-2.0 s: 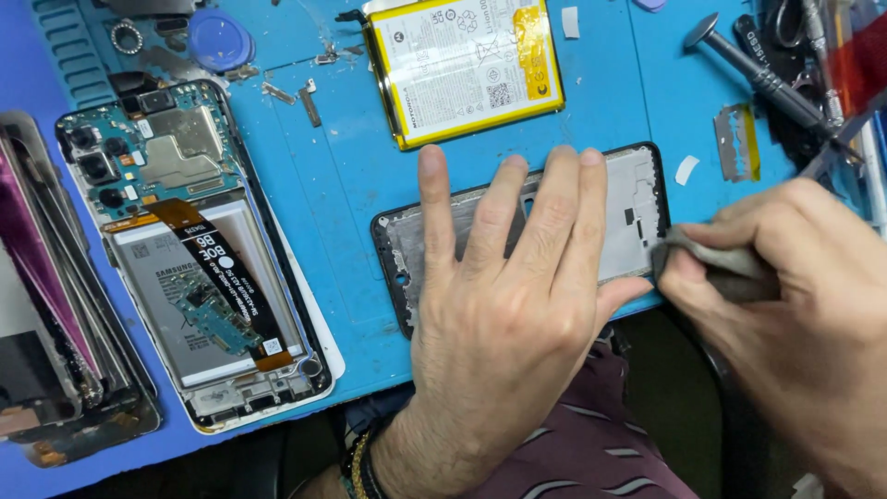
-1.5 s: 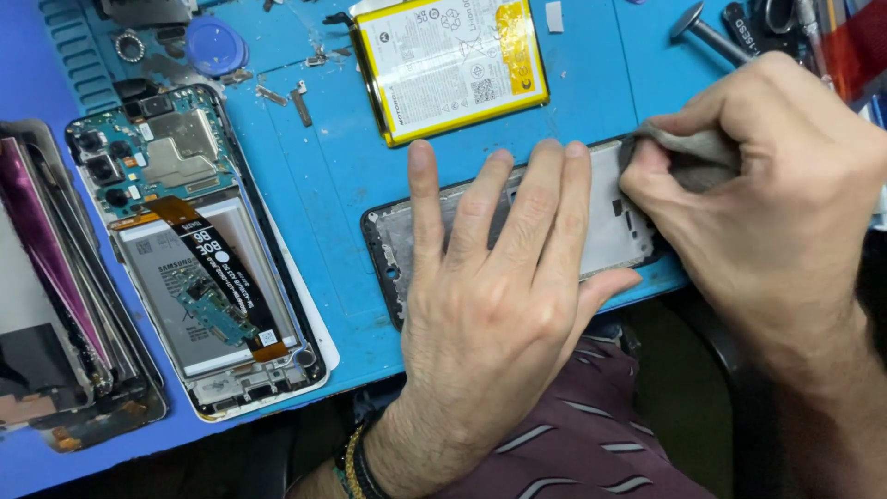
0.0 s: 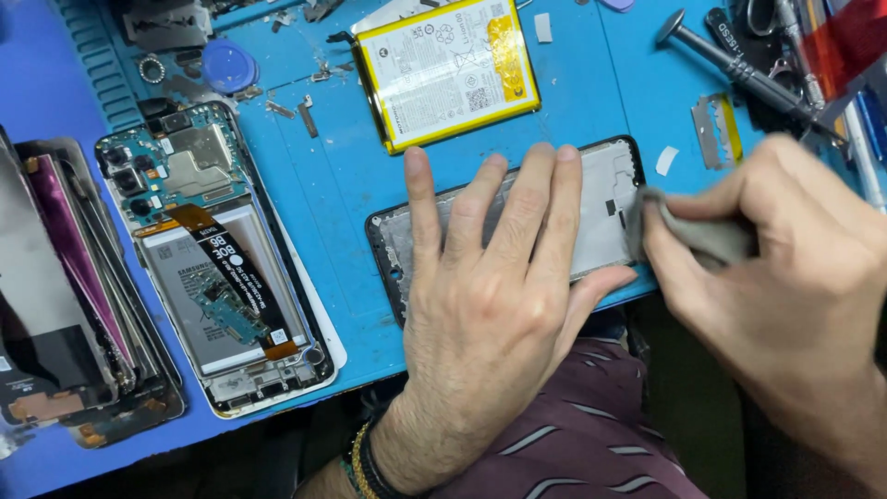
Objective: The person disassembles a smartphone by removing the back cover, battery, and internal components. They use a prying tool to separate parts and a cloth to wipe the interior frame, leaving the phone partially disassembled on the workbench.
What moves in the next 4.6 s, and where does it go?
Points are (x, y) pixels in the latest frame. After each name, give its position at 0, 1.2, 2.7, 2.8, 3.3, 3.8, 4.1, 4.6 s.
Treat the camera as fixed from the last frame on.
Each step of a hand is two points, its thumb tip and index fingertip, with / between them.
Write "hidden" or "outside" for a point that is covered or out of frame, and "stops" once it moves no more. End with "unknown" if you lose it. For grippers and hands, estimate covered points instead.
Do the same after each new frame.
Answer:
grey wiping cloth: (697, 233) (667, 149) (581, 168) (605, 161) (575, 168) (573, 169) (508, 179) (418, 200)
left hand: (630, 272)/(564, 158) (585, 254)/(598, 228) (598, 254)/(595, 240) (597, 247)/(593, 239) (597, 253)/(593, 236) (591, 259)/(589, 223) (578, 262)/(582, 214) (578, 260)/(578, 216)
right hand: (658, 208)/(693, 223) (658, 144)/(643, 130) (603, 135)/(575, 130) (617, 120)/(597, 129) (590, 134)/(563, 130) (572, 139)/(542, 137) (516, 149)/(482, 145) (458, 174)/(410, 163)

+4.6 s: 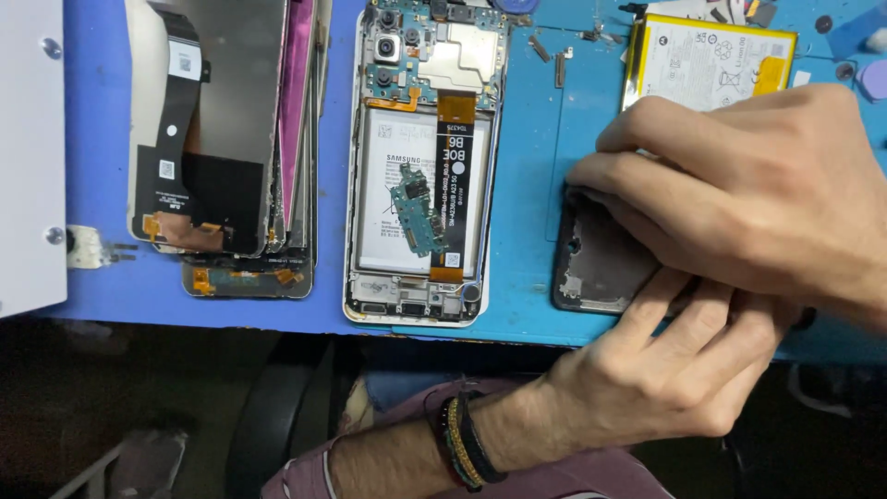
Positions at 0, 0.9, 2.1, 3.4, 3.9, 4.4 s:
black phone frame with grey metal plate: (665, 258) (668, 259) (676, 264) (675, 238) (681, 250) (687, 246)
grey wiping cloth: (593, 204) (611, 204) (608, 205) (795, 205) (748, 213) (842, 213)
left hand: (762, 315)/(790, 272) (765, 316)/(788, 275) (770, 323)/(803, 282) (752, 285)/(794, 269) (781, 295)/(807, 278) (762, 288)/(801, 285)
right hand: (649, 193)/(608, 165) (657, 193)/(621, 170) (666, 212)/(628, 173) (816, 210)/(806, 170) (800, 230)/(789, 176) (860, 229)/(848, 181)

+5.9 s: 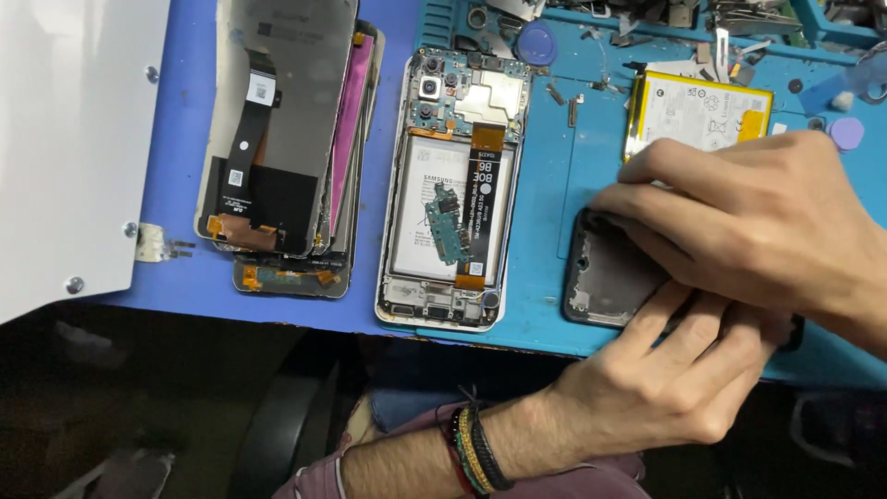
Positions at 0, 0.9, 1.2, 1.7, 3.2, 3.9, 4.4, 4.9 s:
black phone frame with grey metal plate: (668, 280) (681, 278) (723, 270) (751, 284) (682, 426) (678, 418) stops
grey wiping cloth: (610, 225) (780, 177) outside (856, 354) (832, 350) (777, 331) (719, 320) (701, 318)
left hand: (748, 336)/(773, 301) (769, 317)/(798, 300) (813, 373)/(833, 255) (830, 361)/(876, 253) (750, 473)/(751, 465) (741, 463)/(729, 453) stops
right hand: (649, 213)/(623, 193) (769, 179)/(751, 143) outside outside/(832, 292) (782, 334)/(779, 309) (730, 322)/(724, 301) (714, 301)/(707, 302) (707, 303)/(699, 299)

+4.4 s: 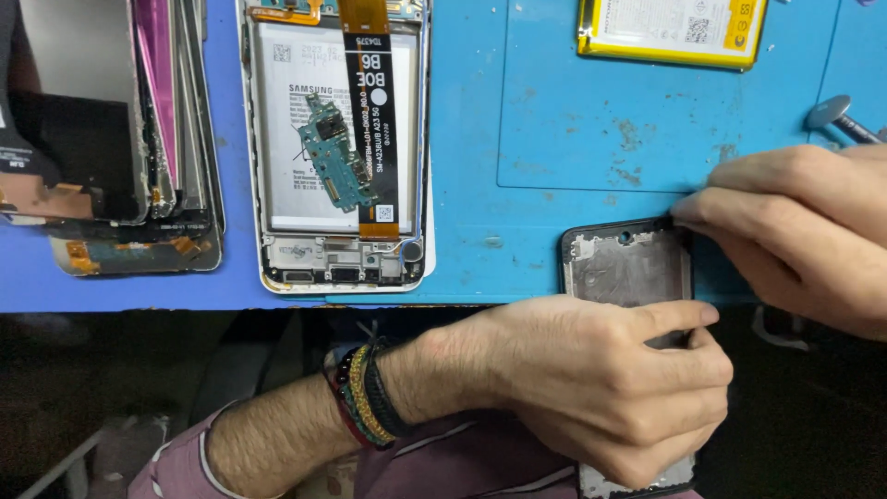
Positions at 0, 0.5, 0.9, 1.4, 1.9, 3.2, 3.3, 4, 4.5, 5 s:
grey wiping cloth: (697, 231) (675, 230) (662, 232) (664, 231) (650, 238) (629, 240) (633, 241) (578, 249) (580, 252) (664, 238)
right hand: (694, 207)/(685, 210) (684, 211)/(674, 208) (676, 211)/(666, 211) (682, 212)/(670, 213) (657, 221)/(642, 219) (638, 227)/(622, 216) (639, 231)/(624, 222) (639, 252)/(604, 225) (637, 235)/(606, 226) (668, 220)/(651, 221)

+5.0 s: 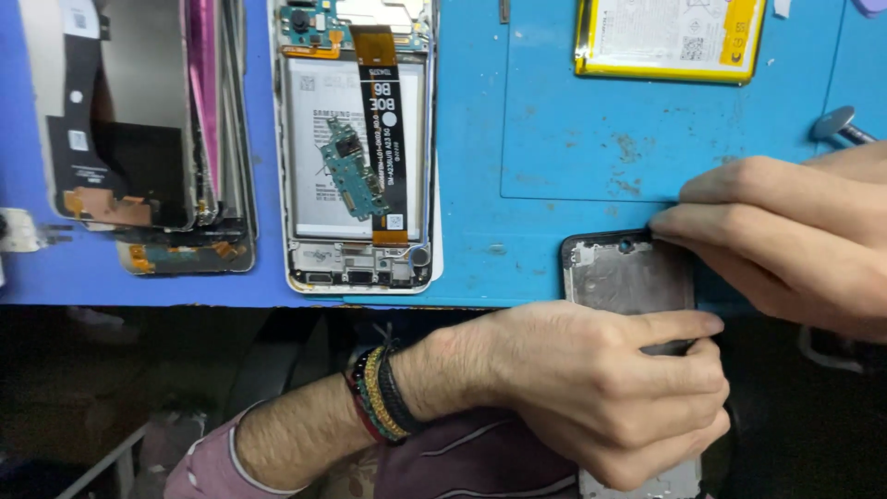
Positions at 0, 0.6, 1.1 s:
black phone frame with grey metal plate: (633, 369) (648, 377) (746, 358)
grey wiping cloth: (668, 240) (848, 238) (817, 262)
left hand: (701, 413)/(690, 401) (735, 431)/(718, 421) (751, 435)/outside
right hand: (673, 223)/(655, 223) (815, 227)/(794, 224) (762, 257)/(735, 267)

